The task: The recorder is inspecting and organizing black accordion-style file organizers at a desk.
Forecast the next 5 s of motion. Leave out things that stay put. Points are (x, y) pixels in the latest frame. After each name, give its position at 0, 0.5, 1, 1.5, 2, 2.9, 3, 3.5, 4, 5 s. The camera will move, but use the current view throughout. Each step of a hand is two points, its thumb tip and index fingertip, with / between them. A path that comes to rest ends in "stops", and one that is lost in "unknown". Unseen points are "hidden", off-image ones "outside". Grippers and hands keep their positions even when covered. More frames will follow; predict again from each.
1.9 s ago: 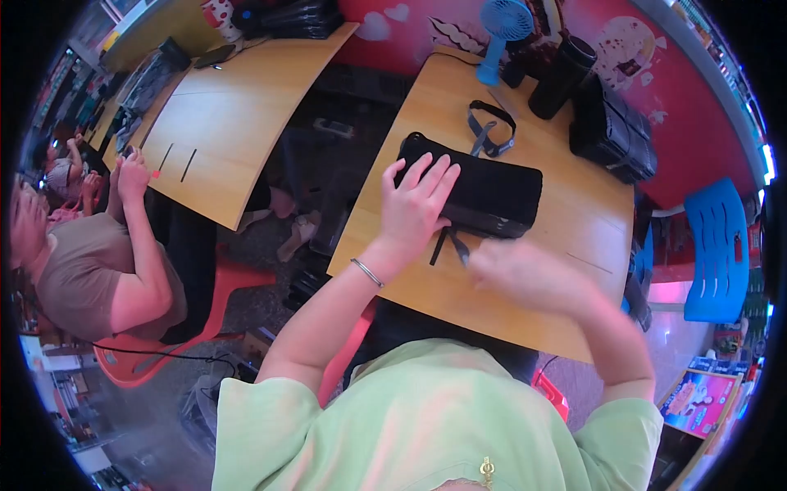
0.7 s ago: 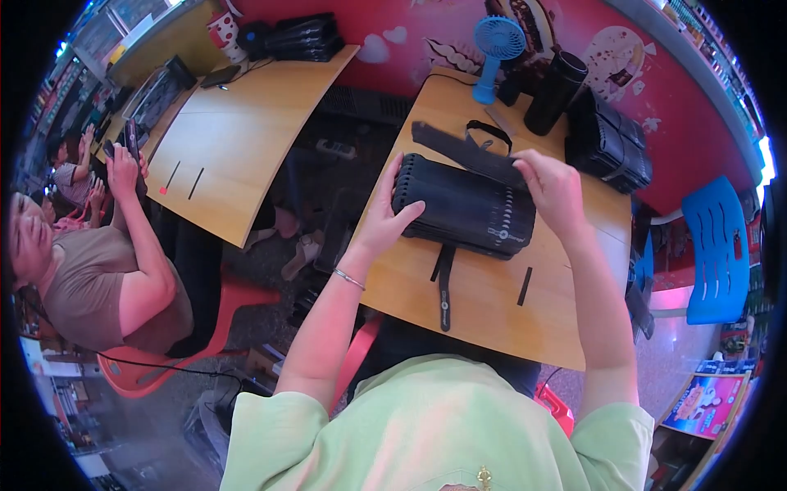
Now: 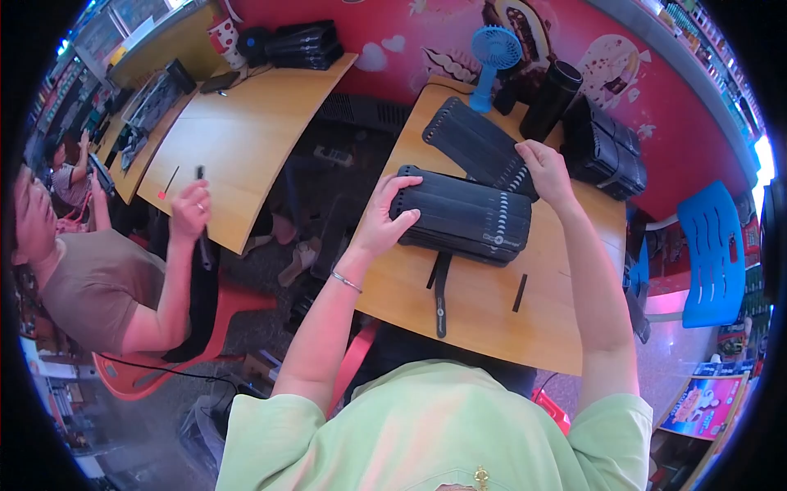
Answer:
black perforated strap sheet: (481, 146) (593, 130) (568, 251) (549, 272) (545, 275) stops
left hand: (418, 212)/(421, 181) (423, 211)/(422, 178) (454, 246)/(491, 169) (451, 237)/(487, 180) (452, 241)/(481, 186) (359, 222)/(358, 212) (360, 222)/(359, 211) (363, 225)/(360, 214) (369, 228)/(362, 215) (370, 231)/(362, 216)
right hand: (522, 142)/(521, 145) (614, 152)/(606, 152) (596, 263)/(585, 265) (573, 282)/(567, 283) (571, 284)/(567, 286) (567, 288)/(567, 289) (567, 288)/(567, 289) (591, 247)/(599, 240) (597, 148)/(613, 146) (595, 148)/(612, 149)

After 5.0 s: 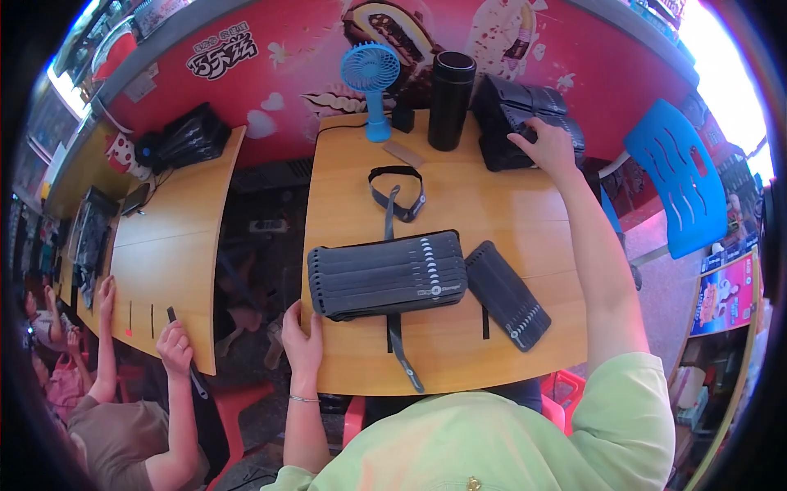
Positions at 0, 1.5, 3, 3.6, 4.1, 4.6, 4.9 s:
left hand: (318, 312)/(305, 299) (318, 311)/(304, 299) (295, 295)/(281, 281) (282, 264)/(293, 261) (313, 256)/(331, 258) (325, 256)/(340, 255) (332, 275)/(346, 265)
right hand: (515, 131)/(534, 123) (533, 121)/(536, 120) (521, 277)/(518, 261) (489, 258)/(485, 232) (436, 247)/(447, 218) (443, 244)/(448, 220) (448, 256)/(452, 229)

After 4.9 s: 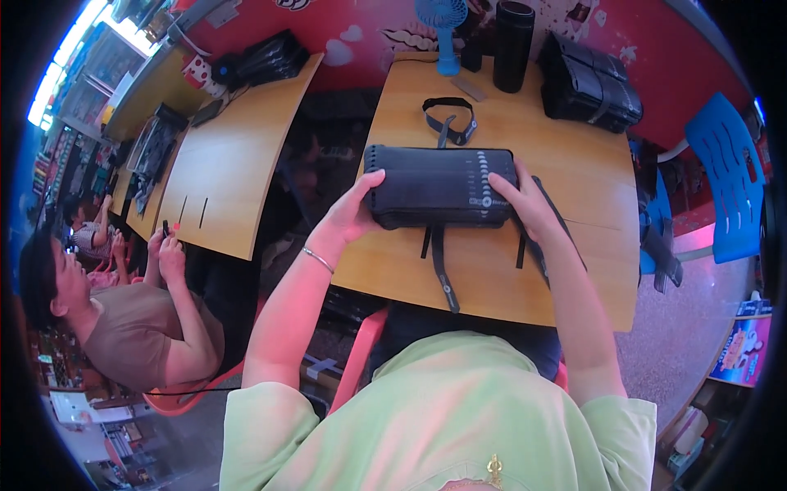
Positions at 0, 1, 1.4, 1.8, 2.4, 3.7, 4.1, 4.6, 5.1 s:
thick stack of black strap sheets: (440, 187) (449, 224) (454, 225) (456, 225) (454, 227) (458, 226) (453, 236) (455, 235) (456, 242)
black perforated strap sheet: (541, 245) (541, 245) (541, 245) (541, 245) (541, 245) (545, 246) (534, 268) (582, 242) (582, 242)
looped gray-black fastening strap: (449, 122) (436, 161) (442, 159) stops
left hand: (384, 167)/(399, 169) (394, 261)/(392, 186) (400, 261)/(403, 200) (403, 263)/(408, 208) (402, 263)/(405, 188) (398, 266)/(404, 204) (390, 279)/(399, 213) (388, 288)/(405, 214) (399, 296)/(431, 225)
right hand: (494, 169)/(504, 155) (439, 168)/(431, 150) (439, 170)/(434, 155) (442, 169)/(442, 162) (450, 168)/(446, 154) (543, 208)/(557, 189) (524, 206)/(530, 195) (518, 162)/(517, 161) (454, 142)/(472, 157)

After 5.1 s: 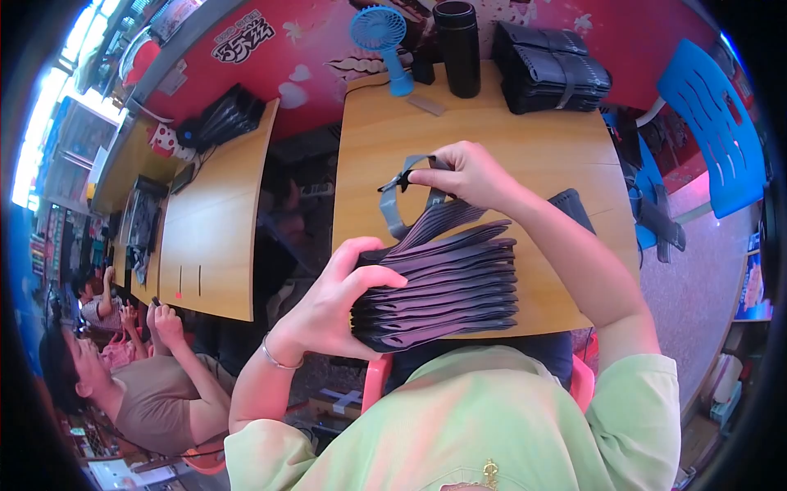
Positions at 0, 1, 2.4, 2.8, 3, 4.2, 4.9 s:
thick stack of black strap sheets: (435, 282) (415, 266) (411, 288) (408, 277) (404, 270) (424, 222) (484, 181)
looped gray-black fastening strap: (412, 190) (403, 174) (409, 206) (409, 206) (409, 206) (409, 206) (375, 199)
left hand: (390, 344)/(403, 276) (372, 319)/(397, 256) (383, 342)/(389, 285) (383, 335)/(368, 276) (381, 326)/(363, 259) (345, 172)/(398, 164) (298, 225)/(306, 209)
right hand: (416, 178)/(439, 186) (400, 148)/(417, 160) (438, 292)/(418, 237) (427, 326)/(384, 247) (428, 315)/(376, 240) (455, 241)/(385, 181) (519, 170)/(471, 161)

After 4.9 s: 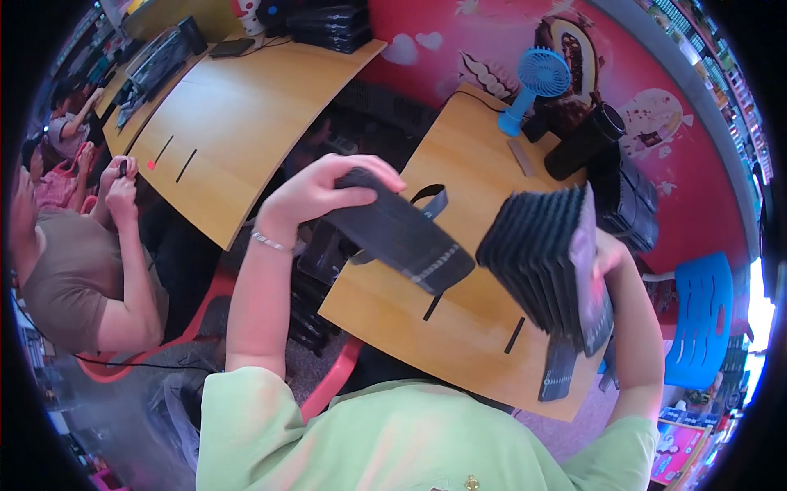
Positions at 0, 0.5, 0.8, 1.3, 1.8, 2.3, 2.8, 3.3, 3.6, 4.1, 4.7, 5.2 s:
thick stack of black strap sheets: (547, 264) (513, 244) (513, 237) (530, 267) stops
black perforated strap sheet: (396, 233) (381, 290) (428, 316) (461, 351) (489, 344) (440, 351) (417, 312) (436, 309) (420, 322) (411, 336) (460, 314) (478, 322)
looped gray-black fastening strap: (427, 203) (393, 239) (431, 255) (457, 288) (411, 351) (383, 320) (354, 286) (371, 265) (366, 269) (364, 292) (378, 320) (339, 305)
left hand: (383, 199)/(402, 188) (324, 254)/(344, 235) (372, 274)/(392, 256) (430, 306)/(445, 292) (455, 326)/(495, 298) (432, 381)/(427, 374) (420, 366)/(422, 359) (374, 355)/(377, 352) (341, 344)/(347, 348) (381, 333)/(363, 311) (349, 398)/(340, 398) (272, 403)/(278, 390)
right hand: (593, 285)/(549, 242) (516, 236)/(495, 206) (514, 218)/(512, 188) (510, 345)/(522, 292) (490, 367)/(521, 326) (463, 359)/(504, 316) (428, 314)/(422, 323) (483, 276)/(450, 273) (473, 283)/(442, 280) (422, 327)/(420, 307) (504, 269)/(500, 253) (547, 281)/(547, 263)

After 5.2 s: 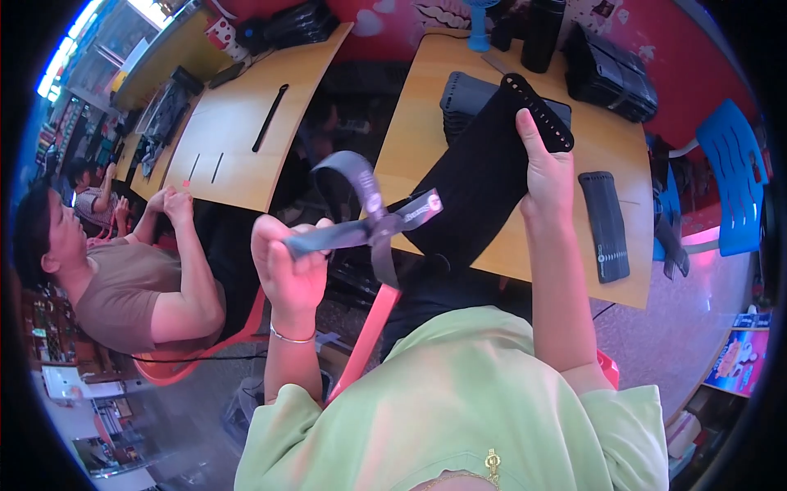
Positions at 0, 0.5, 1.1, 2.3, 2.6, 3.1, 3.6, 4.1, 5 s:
black perforated strap sheet: (483, 174) (542, 143) (606, 146) (465, 103) (377, 105) (537, 9) (456, 10) (433, 54) (578, 53)
looped gray-black fastening strap: (366, 218) (404, 206) (402, 173) (350, 250) (418, 226) (452, 233) (386, 238) (349, 162) (299, 203)
left hand: (284, 244)/(297, 250) (411, 242)/(404, 225) (287, 204)/(331, 219) (304, 221)/(282, 194) (413, 204)/(390, 210) (367, 307)/(350, 288) (410, 162)/(409, 171) (367, 169)/(344, 156) (247, 167)/(269, 161)
right hand: (522, 109)/(520, 101) (584, 98)/(584, 87) (667, 107)/(658, 101) (479, 17)/outside (363, 74)/(390, 50) outside outside outside (657, 52)/(643, 41)

